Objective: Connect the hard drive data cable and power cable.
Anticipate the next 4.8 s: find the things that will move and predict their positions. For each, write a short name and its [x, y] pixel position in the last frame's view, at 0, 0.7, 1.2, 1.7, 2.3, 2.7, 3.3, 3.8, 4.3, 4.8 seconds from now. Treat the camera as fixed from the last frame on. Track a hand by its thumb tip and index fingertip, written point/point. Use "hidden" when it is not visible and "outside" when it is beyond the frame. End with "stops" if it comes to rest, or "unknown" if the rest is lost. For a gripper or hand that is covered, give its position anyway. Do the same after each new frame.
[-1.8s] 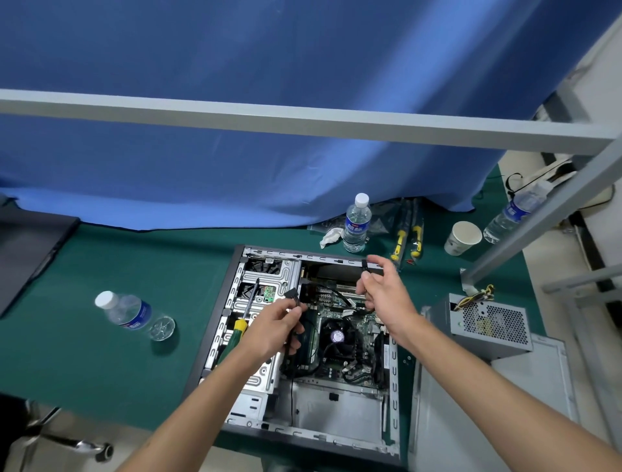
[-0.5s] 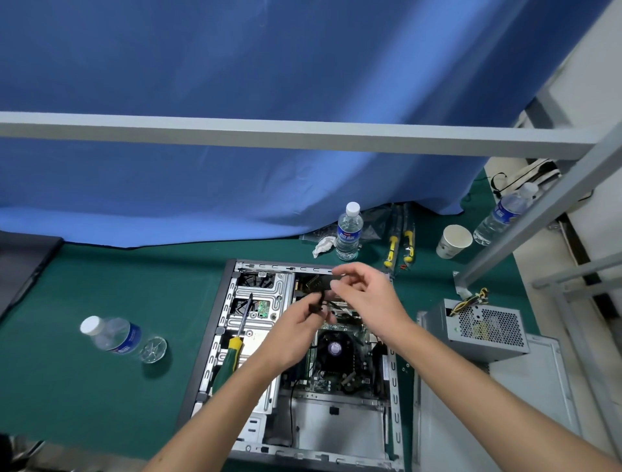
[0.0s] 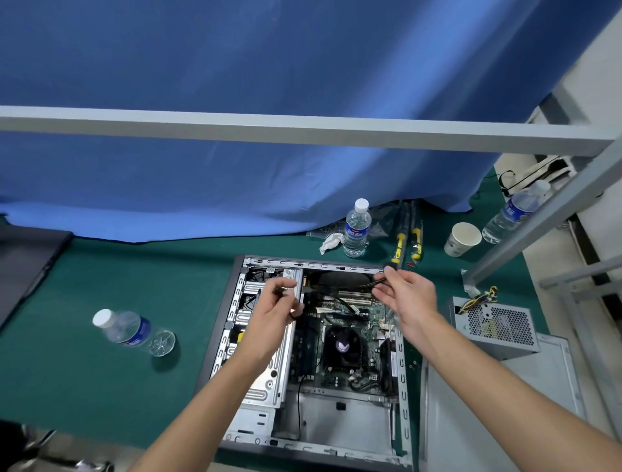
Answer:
black SATA power cable: [338, 292] [343, 297] [358, 314] [367, 326] [369, 318] [361, 312] [351, 313] [340, 317] [324, 355] [325, 355]
left hand: [291, 293]/[297, 287] [283, 289]/[301, 295] [298, 316]/[307, 319] [307, 328]/[305, 335] [308, 320]/[298, 329] [310, 316]/[300, 322] [293, 301]/[286, 306] stops
right hand: [385, 272]/[384, 272] [392, 268]/[401, 266] [403, 273]/[409, 271] [391, 285]/[396, 277] [388, 277]/[391, 267] [381, 264]/[382, 251] [347, 282]/[350, 273] [330, 281]/[329, 273] [314, 280]/[313, 274] [311, 281]/[310, 277]

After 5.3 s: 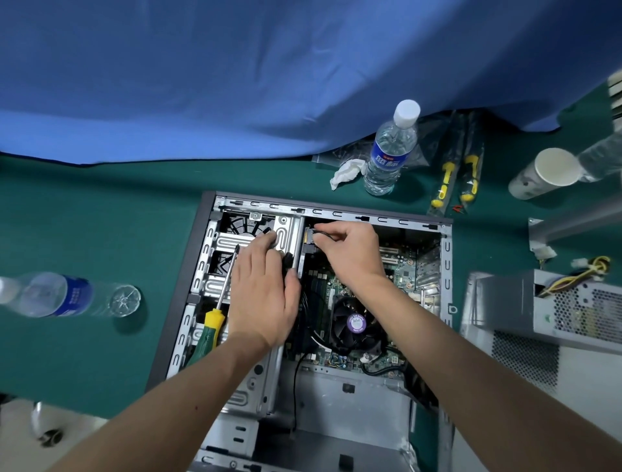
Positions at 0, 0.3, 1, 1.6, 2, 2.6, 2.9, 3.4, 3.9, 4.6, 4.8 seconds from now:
black SATA power cable: [330, 346] [328, 346] [326, 338] [361, 279] [369, 281] [372, 291] [365, 284] [383, 305] [385, 310] [388, 326] [386, 330]
left hand: [288, 268]/[280, 270] [285, 269]/[278, 270] [285, 266]/[277, 269] [287, 267]/[279, 270] [285, 270]/[279, 275] [312, 318]/[305, 328] [323, 359]/[308, 358] [316, 368]/[300, 368] [318, 358]/[302, 354] [311, 338]/[304, 338] [311, 348]/[309, 330]
right hand: [313, 233]/[312, 225] [311, 235]/[311, 227] [316, 240]/[315, 224] [368, 286]/[347, 247] [410, 274]/[389, 264] [407, 279]/[392, 273] [397, 310]/[371, 290] [392, 379]/[386, 393] [377, 371]/[361, 341] [296, 399]/[294, 380] [289, 390]/[289, 380]

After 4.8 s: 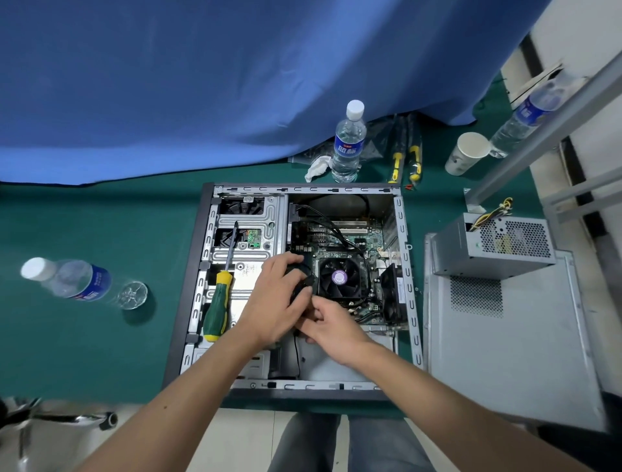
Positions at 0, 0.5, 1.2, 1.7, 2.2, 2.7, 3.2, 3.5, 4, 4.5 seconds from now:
black SATA power cable: [364, 265] [360, 267] [350, 249] [351, 242] [356, 245] [361, 266] [364, 271] stops
left hand: [309, 286]/[305, 279] [290, 282]/[285, 254] [298, 283]/[286, 253] [296, 280]/[286, 254] [293, 282]/[286, 248] [288, 284]/[280, 249] [290, 287]/[281, 248] [290, 288]/[282, 250] [283, 274]/[277, 244] [282, 276]/[277, 246]
right hand: [295, 320]/[294, 315] [325, 322]/[328, 322] [373, 266]/[360, 252] [379, 256]/[365, 243] [374, 282]/[359, 262] [364, 333]/[348, 311] [360, 326]/[353, 305] [337, 326]/[341, 324] [302, 319]/[304, 316] [290, 328]/[279, 324]

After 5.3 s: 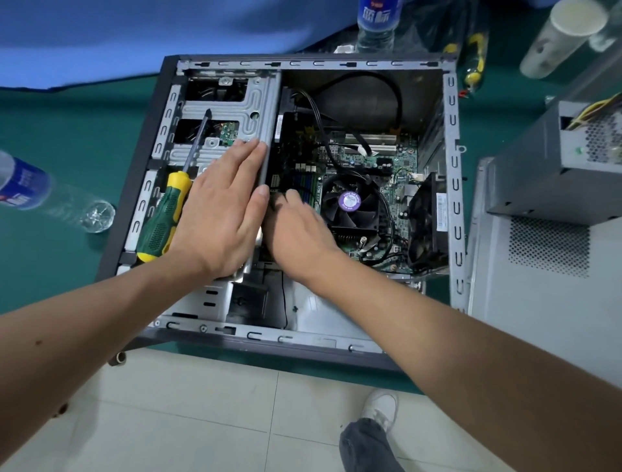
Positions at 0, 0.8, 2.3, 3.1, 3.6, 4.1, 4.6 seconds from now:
black SATA power cable: [379, 195] [384, 185] stops
left hand: [261, 182]/[258, 141] [259, 180]/[257, 142] [244, 181]/[254, 142] stops
right hand: [279, 214]/[271, 208] [297, 187]/[290, 185] [292, 182]/[281, 180] [303, 178]/[296, 178] [294, 184]/[288, 179] [292, 184]/[285, 176] [281, 183]/[272, 176]

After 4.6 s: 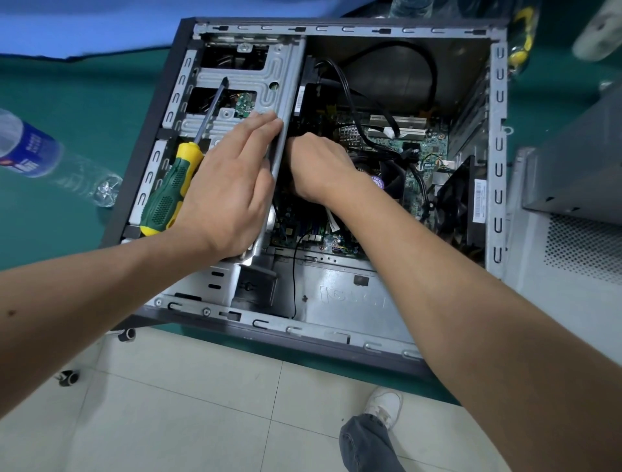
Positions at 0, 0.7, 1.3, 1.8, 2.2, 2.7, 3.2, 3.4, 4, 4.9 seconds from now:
black SATA power cable: [412, 169] [412, 171] [404, 176] [402, 176] [353, 137] [374, 148] [333, 176] [393, 155] [407, 174] [402, 168]
left hand: [261, 158]/[271, 118] [262, 158]/[273, 118] [261, 159]/[271, 118] [263, 159]/[271, 120] [264, 164]/[272, 126] [267, 162]/[275, 122] [267, 162]/[275, 124] [271, 159]/[277, 124] [273, 169]/[281, 131] [271, 165]/[280, 123]
right hand: [298, 166]/[289, 159] [292, 168]/[279, 166] [278, 174]/[275, 181] [285, 174]/[278, 182] [347, 165]/[343, 161] [368, 147]/[398, 144] [334, 165]/[346, 165] [321, 192]/[318, 184] [294, 200]/[280, 180] [332, 65]/[340, 63]

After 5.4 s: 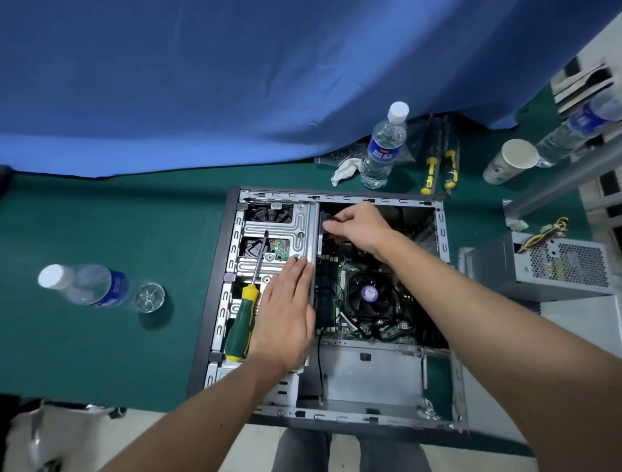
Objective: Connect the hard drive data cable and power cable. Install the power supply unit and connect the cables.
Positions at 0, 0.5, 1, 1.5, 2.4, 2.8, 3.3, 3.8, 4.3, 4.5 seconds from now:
grey power supply unit with wires: [538, 268] [538, 268] [538, 268] [536, 268] [588, 219] [514, 191] [421, 187] [452, 178] [578, 198] [619, 216]
left hand: [305, 300]/[306, 263] [305, 300]/[306, 264] [306, 293]/[303, 259] [352, 311]/[321, 279] [461, 322]/[432, 291] [467, 309]/[409, 246] [416, 426]/[276, 173] [379, 313]/outside [430, 214]/[252, 59] [367, 148]/[329, 154]
right hand: [323, 224]/[329, 234] [321, 228]/[333, 242] [450, 256]/[452, 216] [525, 294]/[529, 234] outside outside [604, 276]/[518, 210] unknown

